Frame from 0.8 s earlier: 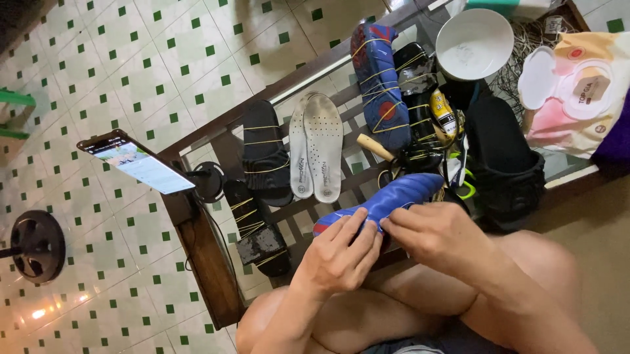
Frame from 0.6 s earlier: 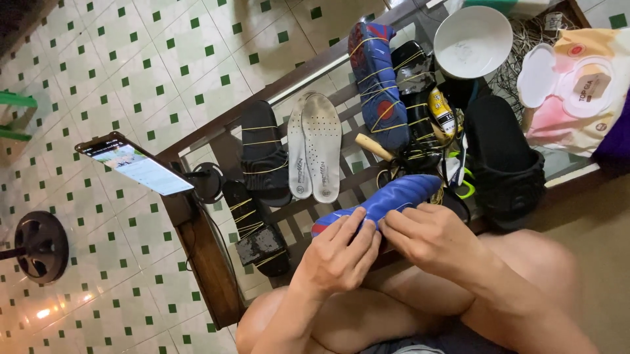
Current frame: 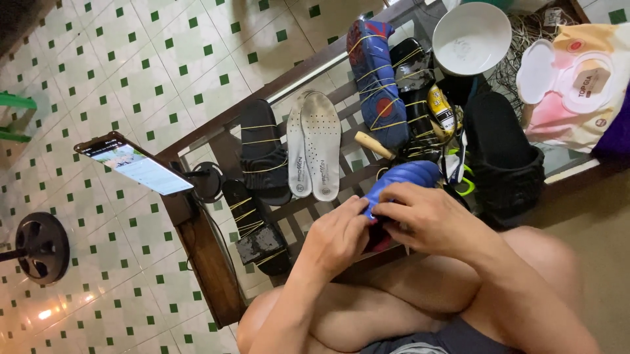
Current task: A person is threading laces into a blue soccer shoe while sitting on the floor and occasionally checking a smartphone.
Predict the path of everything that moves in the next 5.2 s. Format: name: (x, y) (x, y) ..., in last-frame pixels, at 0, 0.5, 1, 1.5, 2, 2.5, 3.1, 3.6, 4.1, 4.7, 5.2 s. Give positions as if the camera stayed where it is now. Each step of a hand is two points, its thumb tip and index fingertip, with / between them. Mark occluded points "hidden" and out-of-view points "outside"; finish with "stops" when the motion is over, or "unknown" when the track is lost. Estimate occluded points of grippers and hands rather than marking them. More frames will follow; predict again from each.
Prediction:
blue soccer shoe with red lining: (387, 200) (386, 204) (380, 210) (380, 210) (378, 218) (379, 220) (376, 219) (364, 209) (352, 202) (339, 197) (337, 196)
black shoelace: hidden hidden hidden hidden (394, 212) (396, 225) (405, 234) (427, 224) (469, 234) (475, 220) (475, 218)
left hand: (369, 219)/(367, 216) (369, 225)/(367, 221) (376, 238)/(375, 229) (376, 242)/(377, 230) (367, 230)/(369, 226) (366, 228)/(366, 226) (350, 217)/(349, 228) (343, 211)/(335, 219) (325, 202)/(319, 215) (318, 200)/(317, 208) (315, 200)/(312, 209)
right hand: (385, 221)/(376, 211) (374, 217)/(375, 216) (386, 228)/(387, 229) (378, 227)/(391, 232) (383, 218)/(372, 203) (390, 224)/(398, 228) (448, 245)/(426, 246) (526, 250)/(505, 246) (599, 279)/(587, 257) (587, 276)/(612, 247) unknown

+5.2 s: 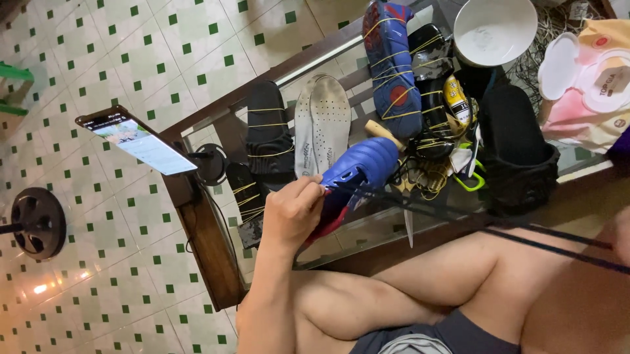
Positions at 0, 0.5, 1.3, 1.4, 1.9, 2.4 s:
blue soccer shoe with red lining: (348, 185) (344, 192) (342, 204) stops
black shoelace: (487, 214) (489, 211) (417, 189) (418, 188) (420, 181) (419, 181)
left hand: (324, 188)/(321, 197) (322, 195)/(320, 197) (181, 141)/(128, 135) (183, 142)/(127, 134) (200, 155)/(142, 160) (195, 155)/(121, 156)

